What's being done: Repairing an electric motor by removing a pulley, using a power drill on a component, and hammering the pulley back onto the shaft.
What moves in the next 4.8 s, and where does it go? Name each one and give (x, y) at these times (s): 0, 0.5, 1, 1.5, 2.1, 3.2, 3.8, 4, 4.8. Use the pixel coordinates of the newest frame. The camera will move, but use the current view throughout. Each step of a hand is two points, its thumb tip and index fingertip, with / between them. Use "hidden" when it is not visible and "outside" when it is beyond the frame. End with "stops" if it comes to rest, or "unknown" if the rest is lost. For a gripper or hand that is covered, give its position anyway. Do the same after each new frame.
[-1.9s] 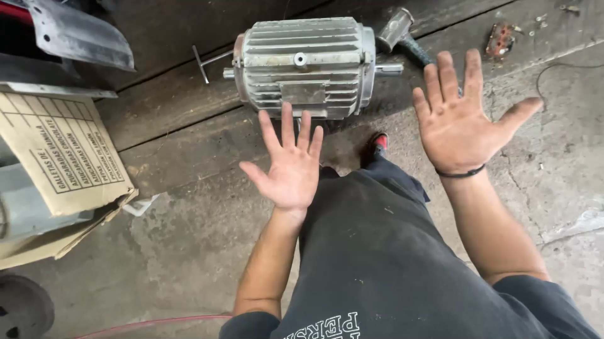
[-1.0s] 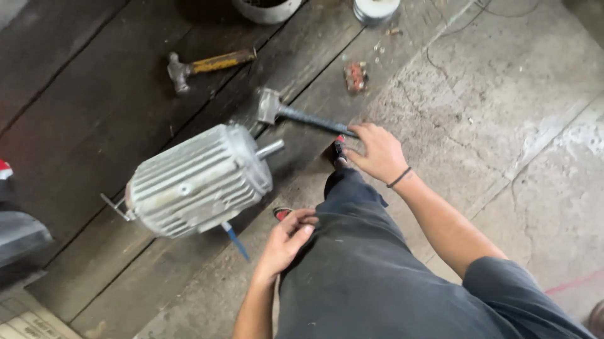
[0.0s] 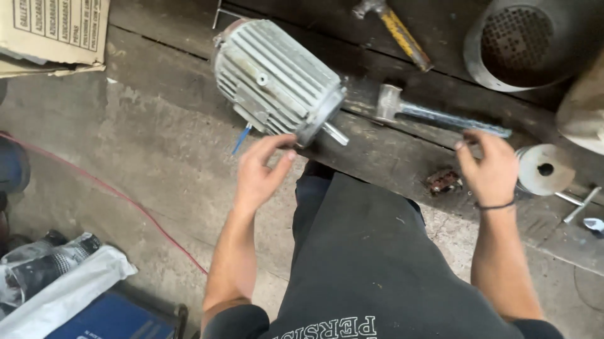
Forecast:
round grooved metal pulley: (545, 169) (545, 169) (545, 169) (536, 168) (502, 194) (358, 151) (353, 146) stops
left hand: (295, 152)/(296, 140) (313, 123)/(318, 110) (316, 124)/(321, 110) (324, 117)/(323, 109) (322, 102)/(317, 103) (308, 112)/(309, 107) stops
right hand: (457, 146)/(463, 135) (332, 140)/(342, 126) (332, 137)/(343, 123) (500, 190)/(556, 144) (489, 213)/(544, 171) (332, 167)/(380, 138) (324, 164)/(372, 134) (323, 161)/(371, 132) (321, 160)/(368, 130)

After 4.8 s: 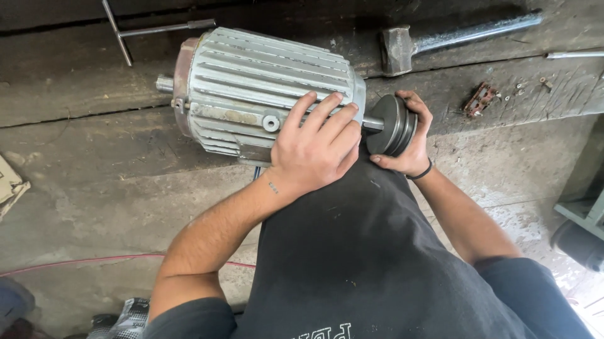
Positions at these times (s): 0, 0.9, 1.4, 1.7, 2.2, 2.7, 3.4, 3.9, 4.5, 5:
round grooved metal pulley: (393, 126) (480, 137) (479, 131) (491, 128) (469, 131) (590, 246) outside outside outside outside
left hand: (360, 135)/(353, 128) (391, 153)/(413, 105) (408, 152)/(409, 102) (407, 144)/(424, 90) (377, 101)/(356, 70) (414, 205)/(416, 186) (579, 238)/(558, 197) outside outside outside
right hand: (368, 160)/(408, 103) (368, 161)/(421, 94) (381, 162)/(417, 93) (389, 161)/(416, 96) (381, 159)/(408, 96) (521, 213)/(480, 162) (602, 217)/(566, 197) outside outside outside

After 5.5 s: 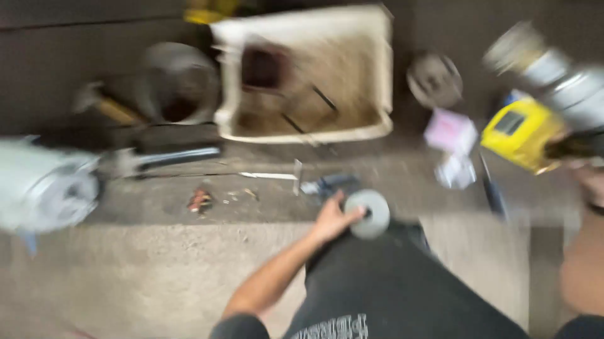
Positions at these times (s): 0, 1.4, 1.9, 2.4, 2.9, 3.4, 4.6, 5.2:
round grooved metal pulley: (366, 214) (416, 205) (414, 204) (415, 205) (410, 205) stops
yellow and black cordless drill: (571, 108) (452, 257) (462, 271) (463, 267) (456, 262) (453, 264) (466, 277) (467, 277)
left hand: (364, 211)/(348, 195) (421, 193)/(423, 192) (422, 196)/(421, 194) (422, 192)/(421, 191) (416, 187)/(414, 186) (415, 187)/(410, 185) (414, 184)/(410, 182) (410, 183)/(407, 181)
right hand: (560, 141)/(547, 133) (440, 270)/(438, 244) (452, 279)/(450, 256) (450, 282)/(448, 254) (441, 272)/(441, 251) (445, 259)/(446, 251) (452, 271)/(461, 264) (455, 281)/(455, 259)

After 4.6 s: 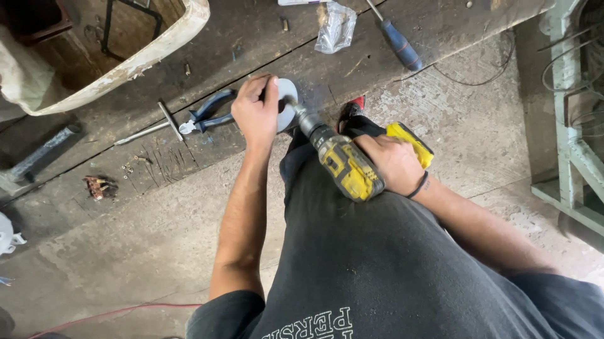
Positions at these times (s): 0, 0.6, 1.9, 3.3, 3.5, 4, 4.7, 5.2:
yellow and black cordless drill: (353, 165) (360, 163) (350, 165) (343, 164) (341, 164) (335, 157) (335, 159) (331, 156)
left hand: (273, 78)/(271, 77) (266, 79)/(265, 79) (277, 84)/(277, 81) (272, 91)/(270, 88) (266, 91)/(265, 86) (274, 88)/(271, 89) (271, 89)/(268, 89) (270, 94)/(268, 91)
right hand: (350, 161)/(358, 150) (355, 170)/(356, 145) (349, 154)/(348, 147) (337, 168)/(346, 157) (335, 164)/(346, 157) (330, 165)/(334, 144) (332, 162)/(335, 143) (330, 156)/(332, 142)

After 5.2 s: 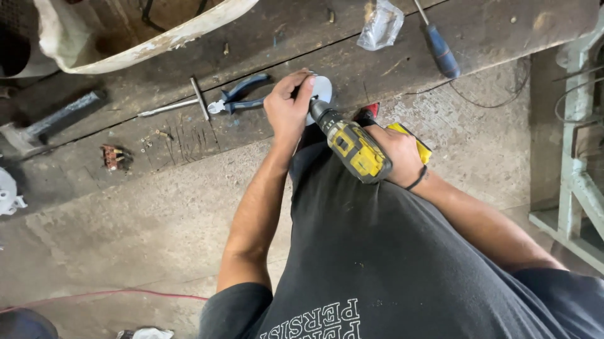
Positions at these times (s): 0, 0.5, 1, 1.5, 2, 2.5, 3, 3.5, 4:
round grooved metal pulley: (311, 98) (312, 98) (309, 99) (306, 103) (313, 83) stops
yellow and black cordless drill: (361, 150) (366, 151) (376, 155) (417, 173) (384, 163) (379, 160) (371, 158) stops
left hand: (312, 79)/(309, 77) (311, 79)/(308, 77) (310, 83)/(305, 74) (327, 86)/(303, 77) (319, 68)/(298, 69) (319, 76)/(304, 75) (317, 71)/(299, 72) (313, 71)/(295, 73) (309, 74)/(293, 75)
right hand: (360, 150)/(364, 136) (364, 152)/(366, 137) (372, 154)/(375, 143) (401, 177)/(409, 167) (375, 162)/(382, 154) (374, 159)/(387, 155) (365, 156)/(376, 152) stops

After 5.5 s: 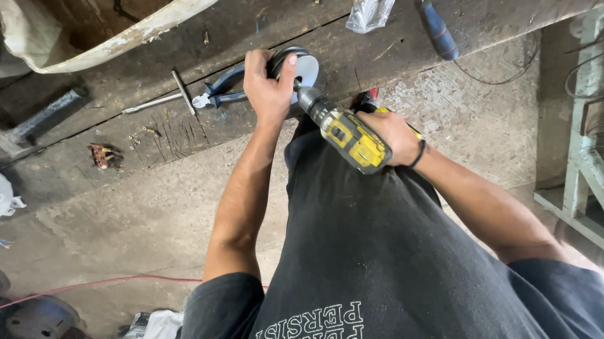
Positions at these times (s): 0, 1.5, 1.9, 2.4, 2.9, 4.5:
round grooved metal pulley: (294, 73) (293, 72) (294, 73) (300, 77) (296, 76) (285, 91)
yellow and black cordless drill: (358, 139) (367, 147) (366, 144) (360, 139) (366, 142) (461, 122)
left hand: (292, 57)/(277, 64) (294, 48)/(274, 64) (297, 51)/(276, 62) (312, 65)/(290, 67) (304, 60)/(281, 65) (275, 77)/(262, 79)
right hand: (349, 143)/(359, 135) (367, 138)/(370, 134) (365, 140)/(371, 137) (360, 140)/(370, 134) (364, 144)/(370, 133) (420, 118)/(429, 115)

